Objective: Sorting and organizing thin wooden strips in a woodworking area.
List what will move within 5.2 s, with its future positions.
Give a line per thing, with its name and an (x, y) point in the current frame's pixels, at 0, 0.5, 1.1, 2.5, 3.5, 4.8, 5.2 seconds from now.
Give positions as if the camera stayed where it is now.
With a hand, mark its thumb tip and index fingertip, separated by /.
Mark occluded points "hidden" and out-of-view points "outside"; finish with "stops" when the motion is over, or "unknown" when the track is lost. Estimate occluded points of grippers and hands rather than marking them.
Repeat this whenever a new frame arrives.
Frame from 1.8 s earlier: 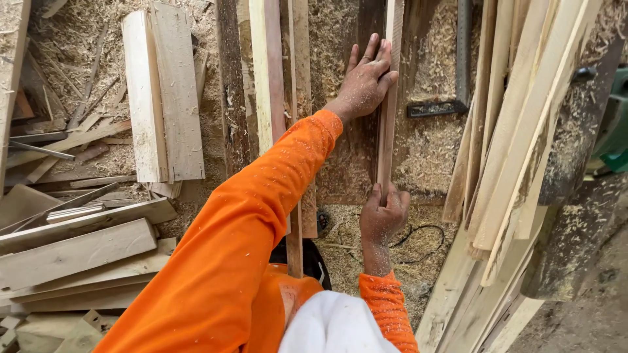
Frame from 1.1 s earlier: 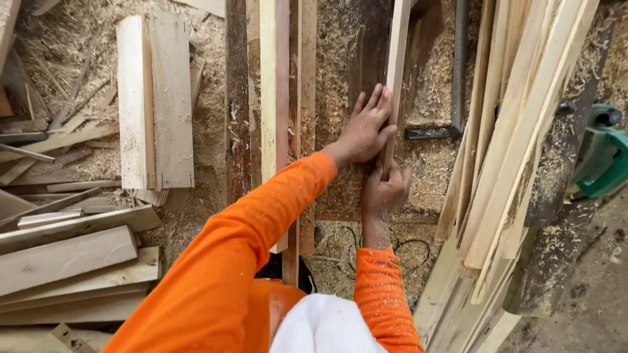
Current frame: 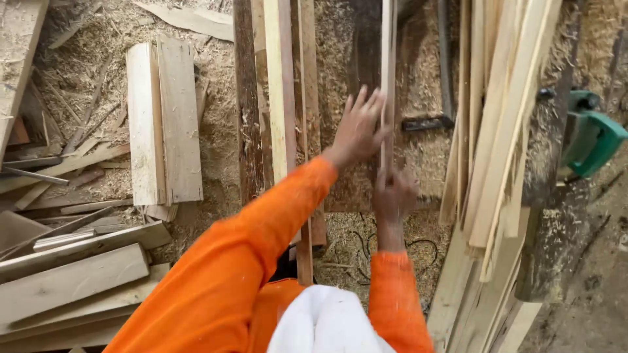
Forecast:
thin wooden strip: (388, 74) outside (368, 169) (385, 116) (386, 75) (386, 68) (388, 174)
left hand: (387, 133)/(384, 99) outside/(563, 346) (374, 150)/(373, 162) (389, 111)/(379, 91) (390, 97)/(380, 67) (381, 96)/(370, 84) (392, 226)/(381, 212)
right hand: (385, 173)/(386, 180) outside/(472, 345) (370, 303)/(377, 289) (378, 198)/(385, 198) (381, 148)/(388, 146) (383, 154)/(388, 155) (390, 295)/(385, 300)

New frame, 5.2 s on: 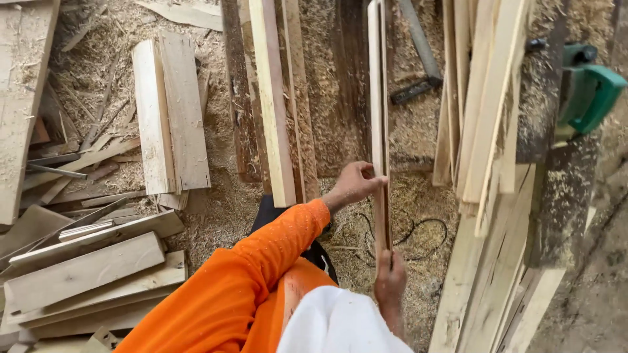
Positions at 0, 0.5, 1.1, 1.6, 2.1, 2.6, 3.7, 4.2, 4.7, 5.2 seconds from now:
thin wooden strip: (379, 132) (347, 158) (313, 115) (321, 64) (340, 87) (345, 113) (349, 121) (348, 103) (351, 98) (369, 103)
grooved brownish wooden strip: hidden (499, 124) (508, 104) stops
green electric planer: (587, 90) (587, 90) (587, 90) (587, 90) (574, 94) (583, 120) (613, 154) (587, 142) stops
metal try square with black handle: (426, 78) (426, 78) (425, 73) (423, 117) stops
left hand: (384, 180)/(374, 170) (347, 176)/(360, 170) (315, 144)/(325, 137) (336, 117)/(341, 109) (358, 114)/(349, 118) (358, 114)/(349, 120) (359, 116)/(349, 117) (355, 107)/(352, 118) (357, 135)/(352, 134) (375, 127)/(368, 99)
right hand: (388, 252)/(383, 258) (485, 189)/(478, 203) (385, 107)/(398, 80) (434, 142)/(452, 131) (567, 124)/(584, 102) (582, 128)/(587, 130) (605, 159)/(609, 164) (556, 260)/(552, 255) (360, 237)/(372, 219) (367, 203)/(372, 203)

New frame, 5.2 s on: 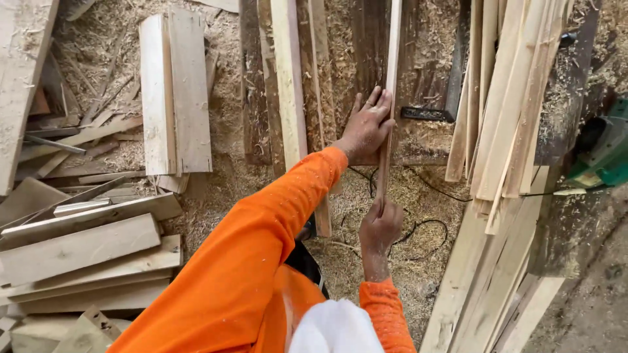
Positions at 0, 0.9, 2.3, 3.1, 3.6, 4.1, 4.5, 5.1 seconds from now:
thin wooden strip: (390, 93) outside (550, 351) (392, 96) (396, 70) (398, 50) (398, 24) (397, 5)
left hand: (393, 119)/(389, 89) (220, 97)/(215, 86) (520, 329)/(558, 312) (396, 131)/(387, 103) (400, 101)/(394, 70) (402, 66)/(396, 37) (405, 28)/outside (359, 79)/(354, 50)
right hand: (379, 198)/(384, 198) (392, 69)/(405, 41) outside/(483, 338) (384, 208)/(389, 206) (384, 170)/(389, 165) (389, 138)/(392, 133) (394, 103)/(397, 102) (395, 59)/(399, 67)

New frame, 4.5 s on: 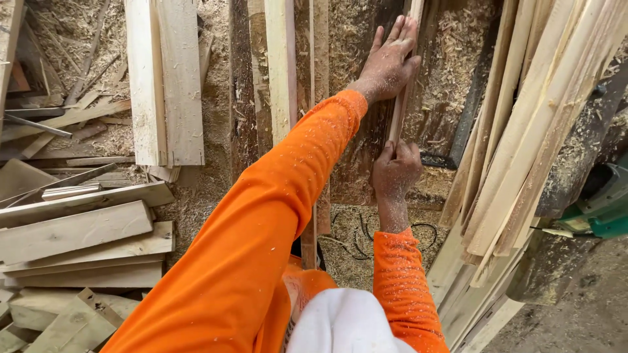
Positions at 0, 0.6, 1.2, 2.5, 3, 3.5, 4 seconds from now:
thin wooden strip: (408, 54) (409, 34) (426, 187) hidden hidden hidden hidden
thick pale wooden batten: (282, 74) (282, 74) (282, 74) (355, 189) (367, 216) (365, 217) (356, 225)
left hand: (416, 57)/(413, 20) (356, 125)/(354, 91) (308, 165)/(269, 132) (355, 263)/(357, 241) (359, 278)/(371, 270) (357, 250)/(375, 254) (347, 248)/(378, 253)
right hand: (393, 142)/(396, 140) (399, 94)/(403, 102) (395, 312)/(393, 315) (331, 333)/(370, 311) outside/(378, 331) outside/(376, 335) outside/(366, 336)

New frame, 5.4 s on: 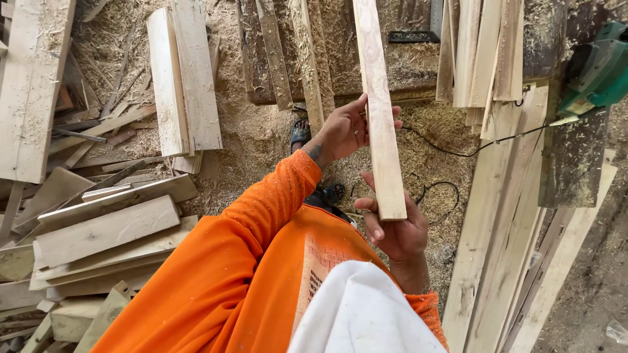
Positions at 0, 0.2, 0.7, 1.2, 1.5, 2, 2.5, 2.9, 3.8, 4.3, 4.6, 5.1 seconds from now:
grooved brownish wooden strip: (510, 44) (510, 44) (510, 44) (510, 44) (510, 44) (510, 44) (510, 44) (510, 44) (510, 44) (514, 28) (529, 14) (381, 93)
thick pale wooden batten: (378, 103) (376, 101) (368, 103) (372, 105) (372, 109) (379, 103) (355, 107) (348, 106) (357, 101) (352, 82) (354, 78) (366, 92)
left hand: (362, 95)/(388, 100) (359, 92)/(388, 95) (362, 110)/(372, 114) (359, 103)/(368, 117) (348, 115)/(367, 132) (358, 125)/(376, 142) (344, 127)/(366, 135) (337, 126)/(365, 134) (342, 113)/(372, 122) (336, 103)/(364, 119) (343, 108)/(368, 125) (365, 112)/(393, 124)
right hand: (406, 189)/(367, 174) (404, 187)/(363, 173) (385, 201)/(370, 186) (395, 196)/(366, 188) (396, 191)/(367, 184) (405, 186)/(369, 184) (358, 191)/(357, 177) (343, 196)/(351, 170) (371, 183)/(353, 180) (500, 61)/(522, 52) (510, 70)/(519, 66) (385, 181)/(402, 173)

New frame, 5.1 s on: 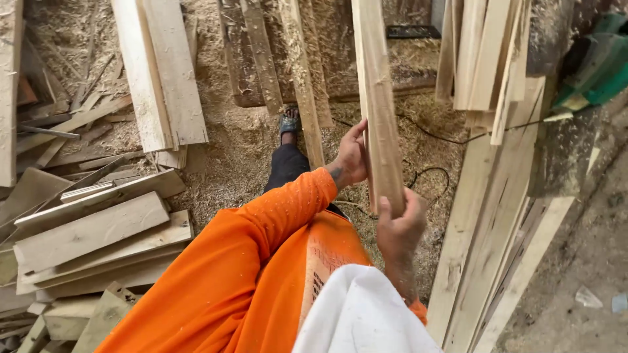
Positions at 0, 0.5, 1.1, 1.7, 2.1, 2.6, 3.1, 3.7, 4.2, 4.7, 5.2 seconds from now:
grooved brownish wooden strip: (380, 98) (380, 114) (382, 112) (381, 119) (381, 113) (375, 115) (378, 117) (377, 106) (390, 105) (385, 102) (385, 106)
thick pale wooden batten: (364, 98) (367, 116) (368, 114) (366, 120) (363, 115) (361, 117) (364, 123) (363, 113) (373, 114) (371, 112) (372, 128)
left hand: (363, 119)/(393, 132) (362, 78)/(389, 88) (370, 79)/(391, 87) (364, 84)/(384, 89) (358, 82)/(372, 89) (363, 83)/(382, 88) (367, 83)/(383, 88) (367, 83)/(382, 89) (366, 83)/(381, 90) (370, 111)/(384, 116) (379, 73)/(387, 80)
right hand: (387, 197)/(404, 188) (378, 213)/(391, 204) (378, 214)/(396, 202) (387, 218)/(399, 203) (378, 209)/(397, 195) (368, 212)/(388, 199) (372, 210)/(389, 198) (372, 206)/(388, 195) (379, 204)/(400, 192) (380, 192)/(397, 182) (377, 200)/(391, 190)

